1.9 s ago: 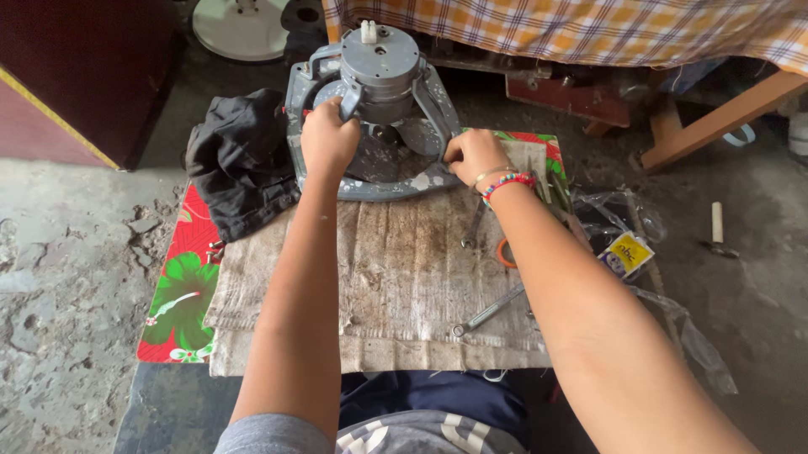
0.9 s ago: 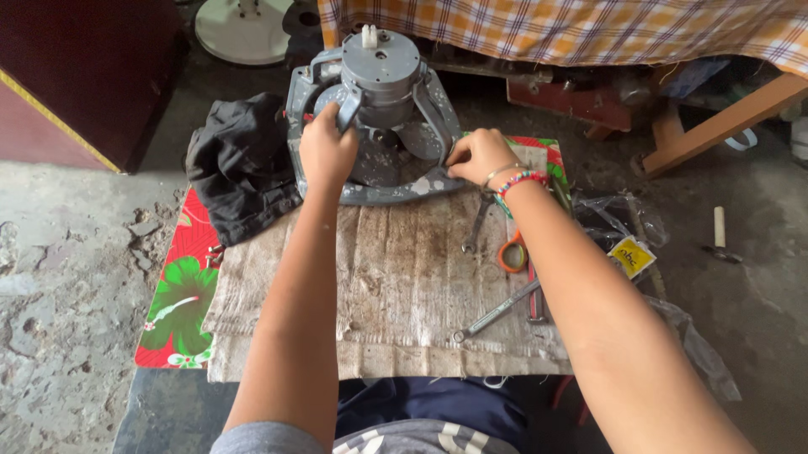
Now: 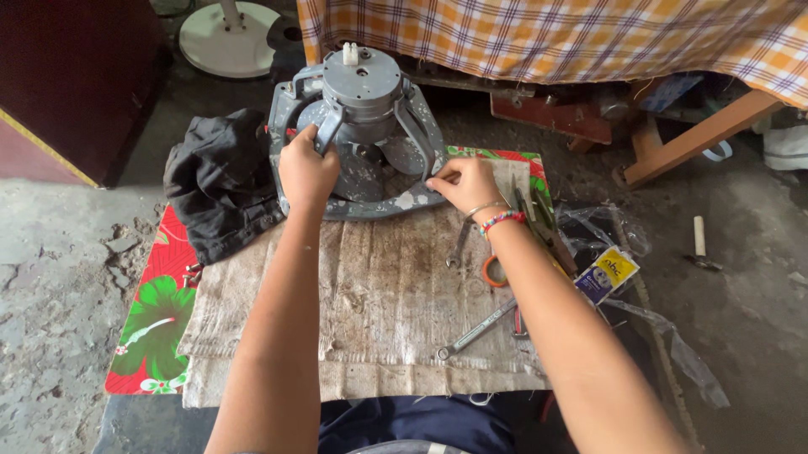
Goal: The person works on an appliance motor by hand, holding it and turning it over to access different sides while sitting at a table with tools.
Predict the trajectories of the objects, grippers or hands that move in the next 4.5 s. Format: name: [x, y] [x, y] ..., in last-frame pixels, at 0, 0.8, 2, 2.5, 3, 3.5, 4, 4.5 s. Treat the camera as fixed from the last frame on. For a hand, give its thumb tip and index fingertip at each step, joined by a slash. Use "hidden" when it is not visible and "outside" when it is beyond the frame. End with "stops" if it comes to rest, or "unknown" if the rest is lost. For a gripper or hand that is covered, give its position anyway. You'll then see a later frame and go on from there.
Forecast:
left hand: [329, 144]/[322, 138] [329, 145]/[322, 145] [323, 172]/[309, 167] stops

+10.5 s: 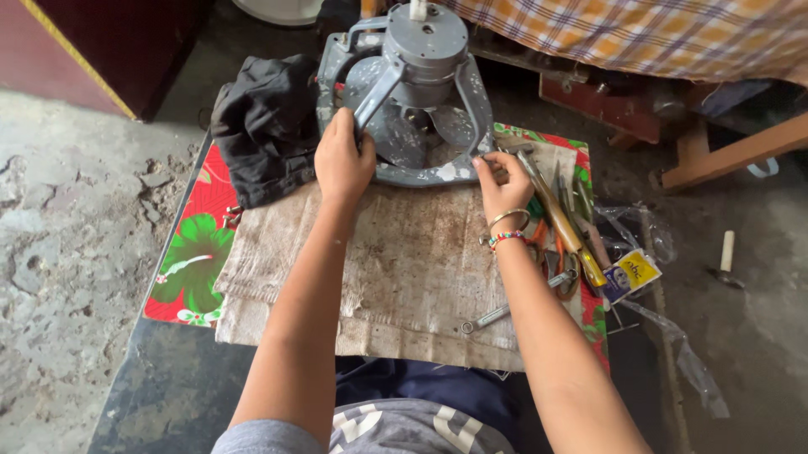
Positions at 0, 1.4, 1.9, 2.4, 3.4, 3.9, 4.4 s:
grey metal fan motor assembly: [409, 95] [415, 96] [413, 97] [420, 100] stops

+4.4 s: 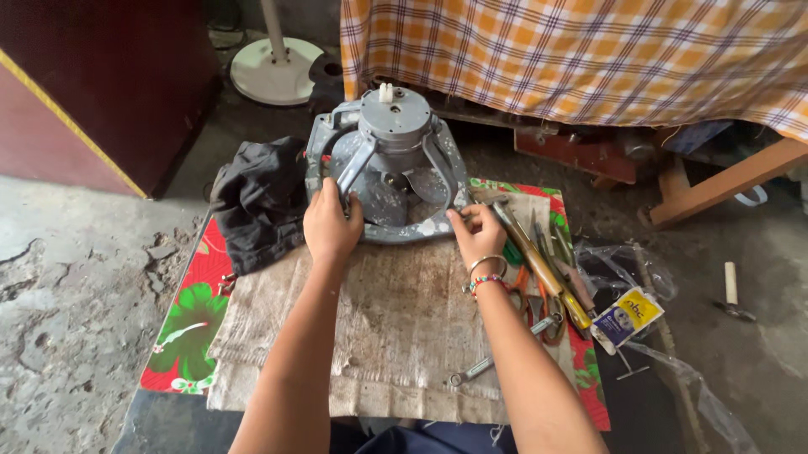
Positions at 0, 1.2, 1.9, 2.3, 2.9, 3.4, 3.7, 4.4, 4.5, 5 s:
left hand: [353, 195]/[337, 194] [360, 192]/[336, 195] [356, 189]/[339, 199] [354, 190]/[341, 196] [372, 196]/[338, 201] [374, 195]/[339, 201] [372, 194]/[339, 200] [364, 191]/[340, 199] [355, 187]/[340, 197] [352, 187]/[341, 192]

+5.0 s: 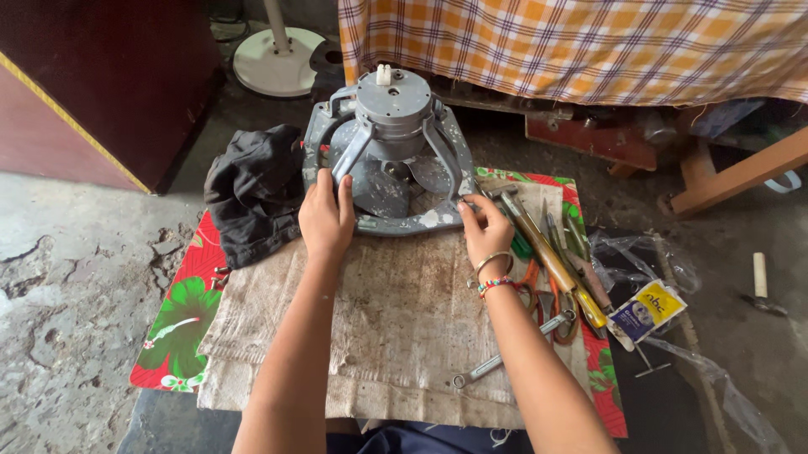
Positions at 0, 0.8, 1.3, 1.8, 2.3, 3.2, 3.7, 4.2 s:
left hand: [347, 178]/[337, 183] [365, 189]/[333, 191] [364, 189]/[334, 192] [363, 190]/[335, 192] [357, 191]/[336, 192] [357, 184]/[337, 186] [349, 187]/[333, 180] [347, 187]/[336, 181]

